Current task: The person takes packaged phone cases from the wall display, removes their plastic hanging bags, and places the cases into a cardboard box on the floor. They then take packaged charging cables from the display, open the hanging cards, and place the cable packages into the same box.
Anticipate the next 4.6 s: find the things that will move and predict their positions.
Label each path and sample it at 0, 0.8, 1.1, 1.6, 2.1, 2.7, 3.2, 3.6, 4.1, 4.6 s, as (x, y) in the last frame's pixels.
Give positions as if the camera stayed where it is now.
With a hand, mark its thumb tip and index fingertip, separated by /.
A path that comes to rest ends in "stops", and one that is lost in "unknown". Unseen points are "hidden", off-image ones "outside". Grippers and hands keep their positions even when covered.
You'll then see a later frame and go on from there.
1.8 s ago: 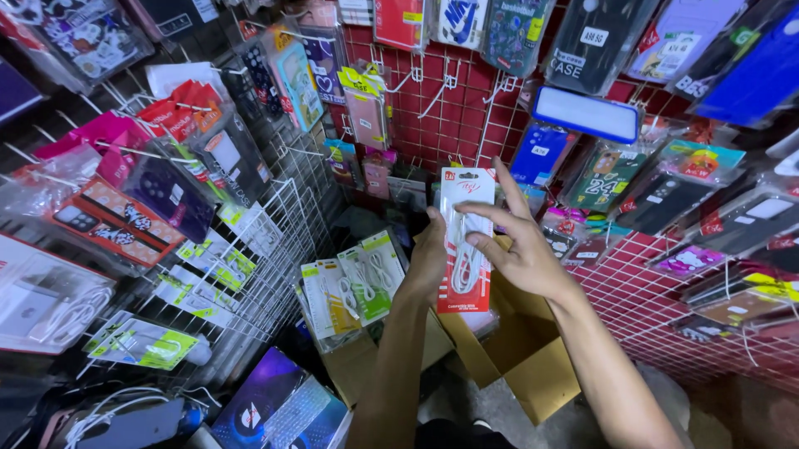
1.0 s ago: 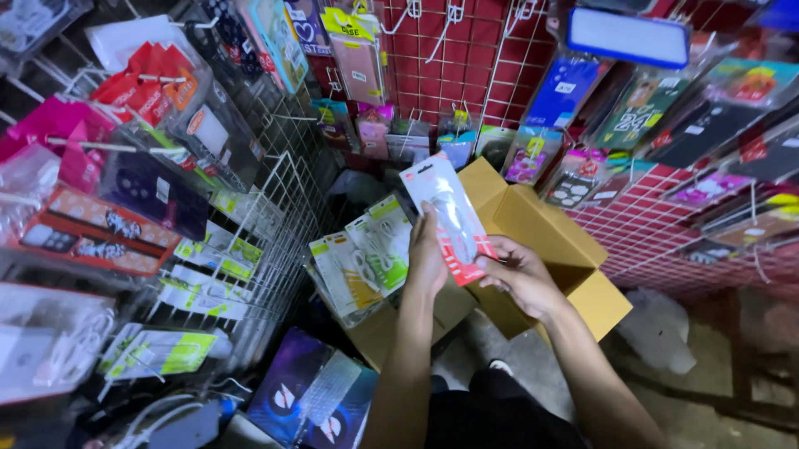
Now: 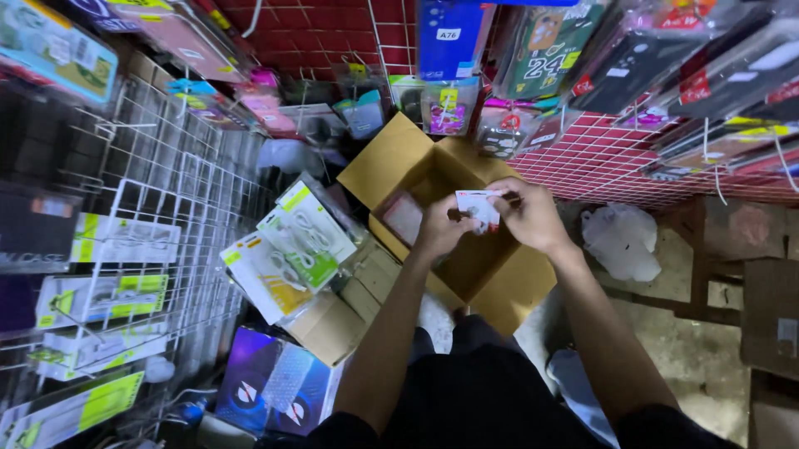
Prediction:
red and white cable package: (478, 210) (444, 182) (437, 179) (431, 175) stops
left hand: (478, 222)/(479, 203) (435, 186)/(433, 178) (430, 179)/(430, 179) (428, 177)/(424, 175) (400, 204)/(388, 192) (306, 283)/(297, 278) (267, 282)/(258, 277) (289, 263)/(277, 256) (254, 277)/(238, 271) (257, 273)/(253, 274)
right hand: (493, 200)/(489, 190) (454, 199)/(451, 172) (439, 199)/(434, 170) (437, 189)/(433, 175) (426, 198)/(425, 185) (341, 240)/(341, 221) (298, 256)/(295, 234) (290, 264)/(289, 236) (274, 277)/(267, 259) (267, 285)/(259, 270)

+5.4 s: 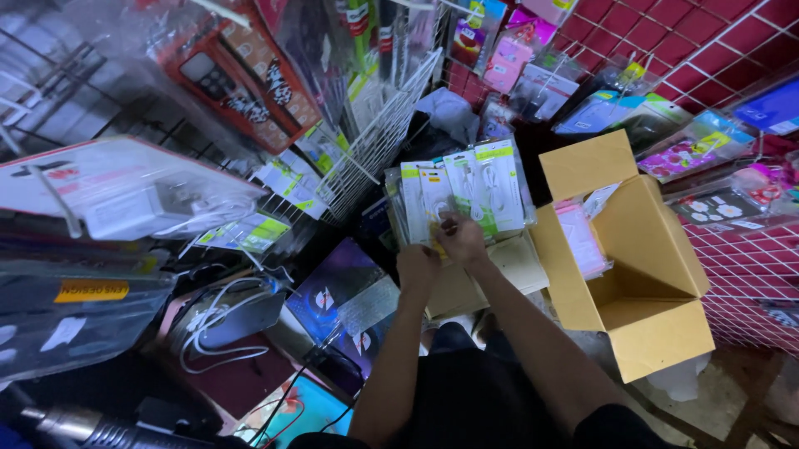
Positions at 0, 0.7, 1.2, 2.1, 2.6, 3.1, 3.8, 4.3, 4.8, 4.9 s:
yellow and white cable package: (437, 200) (438, 208) (441, 192) (609, 167) (683, 221) (737, 240) (779, 222) (795, 204) outside outside
left hand: (435, 250)/(430, 255) (443, 251)/(439, 248) (460, 243)/(443, 222) (605, 220)/(609, 183) (679, 274)/(696, 237) (717, 290)/(738, 247) (765, 282)/(783, 233) (792, 272)/outside (793, 264)/outside outside
right hand: (435, 231)/(442, 214) (443, 224)/(444, 212) (451, 217)/(453, 201) (677, 212)/(701, 177) outside outside outside outside outside outside

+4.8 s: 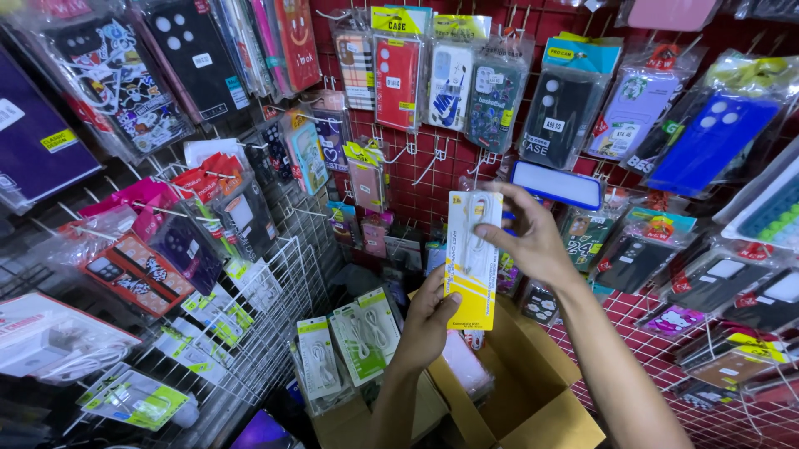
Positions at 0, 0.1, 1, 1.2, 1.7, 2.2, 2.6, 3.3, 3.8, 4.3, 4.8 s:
yellow and white cable package: (473, 261) (473, 262) (466, 254) (464, 255) (460, 254) (444, 242) (434, 246) (449, 227) (505, 276) (507, 332) (490, 334)
left hand: (459, 295)/(459, 262) (459, 296)/(460, 262) (443, 280)/(451, 258) (443, 279)/(450, 257) (437, 272)/(445, 250) (435, 265)/(433, 243) (431, 283)/(422, 247) (450, 267)/(440, 237) (491, 307)/(487, 283) (498, 341)/(500, 327) (487, 352)/(480, 336)
right hand: (477, 232)/(485, 187) (476, 237)/(491, 181) (461, 281)/(466, 228) (461, 282)/(466, 229) (457, 275)/(460, 219) (448, 266)/(458, 216) (438, 267)/(449, 225) (462, 265)/(474, 225) (503, 288)/(512, 267) (507, 342)/(516, 330) (485, 345)/(497, 335)

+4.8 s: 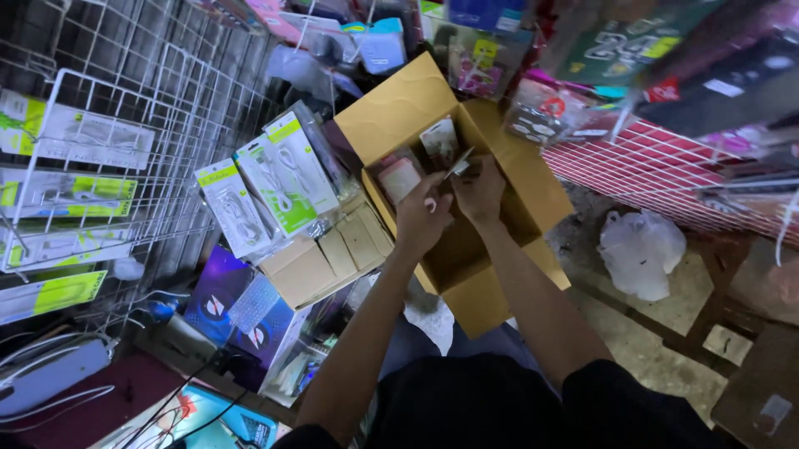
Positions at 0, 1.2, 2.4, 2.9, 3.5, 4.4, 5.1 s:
yellow and white cable package: (457, 167) (454, 145) (467, 136) stops
green and white cable package: (232, 207) (232, 207) (232, 207) (232, 207) (226, 187) (218, 196) (300, 208)
left hand: (448, 196)/(441, 174) (342, 227)/(337, 213) (266, 215)/(259, 203) (264, 210)/(250, 198) (237, 223)/(223, 214) (244, 241)/(240, 228) (329, 246)/(319, 220)
right hand: (452, 176)/(471, 161) (446, 161)/(462, 147) (288, 196)/(284, 171) (282, 211)/(283, 183) (243, 225)/(236, 199) (259, 218)/(245, 197) (336, 237)/(346, 193)

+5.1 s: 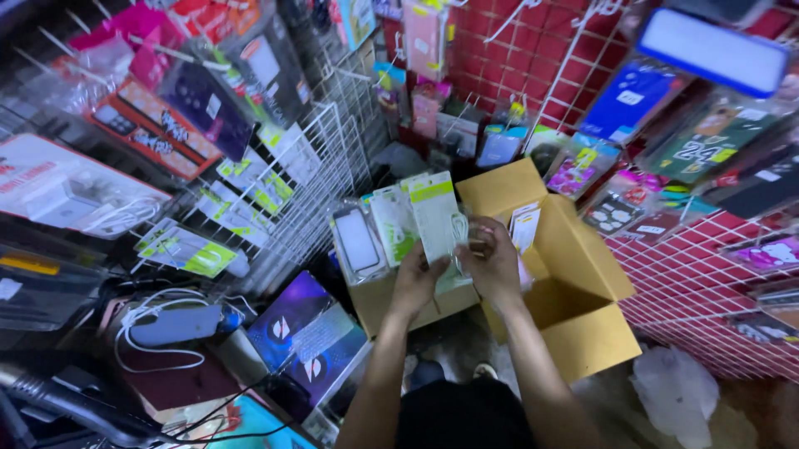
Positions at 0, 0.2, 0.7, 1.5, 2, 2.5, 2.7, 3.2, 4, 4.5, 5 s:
green and white cable package: (437, 226) (466, 243) (506, 284) (567, 217) (575, 170) (591, 151) (591, 143) (583, 148) (556, 136) (547, 126) (525, 115)
left hand: (447, 262)/(444, 240) (471, 274)/(470, 253) (503, 313)/(505, 291) (545, 256)/(558, 224) (539, 211)/(553, 177) (552, 197)/(570, 157) (556, 187)/(571, 152) (548, 191)/(565, 136) (513, 144)/(541, 130) (506, 134)/(533, 127) (496, 131)/(514, 103)
right hand: (459, 252)/(475, 222) (481, 269)/(497, 235) (540, 263)/(562, 221) (634, 104)/outside (663, 39)/outside (652, 66)/outside (634, 83)/outside (599, 107)/outside (551, 174)/(618, 37) (527, 191)/(575, 82) (518, 178)/(562, 84)

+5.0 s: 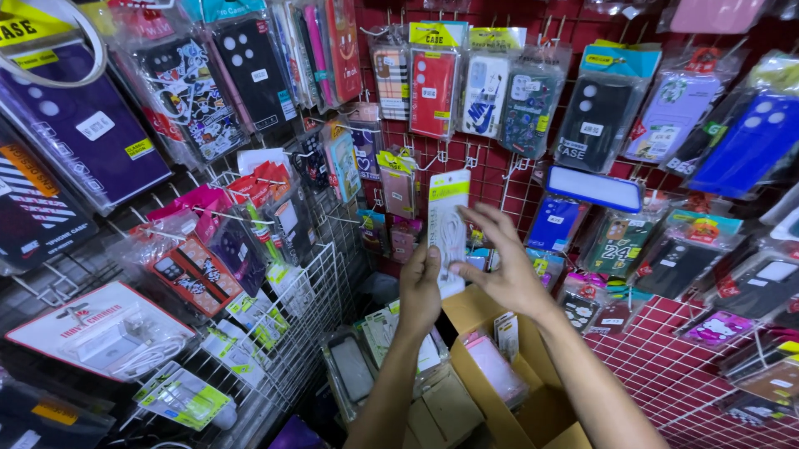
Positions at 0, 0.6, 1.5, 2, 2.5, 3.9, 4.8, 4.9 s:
green and white cable package: (448, 233) (477, 245) (525, 321) (530, 335) (517, 343) (510, 339) stops
left hand: (434, 247)/(443, 228) (470, 297)/(471, 261) (515, 323)/(515, 305) (526, 335)/(523, 325) (512, 342)/(510, 335) (465, 339)/(467, 334) (377, 358)/(375, 356) (373, 357)/(371, 355)
right hand: (453, 273)/(462, 213) (484, 271)/(471, 257) (523, 340)/(538, 322) (527, 347)/(543, 337) (519, 355)/(528, 344) (518, 347)/(527, 334) (380, 361)/(381, 342) (376, 361)/(379, 344)

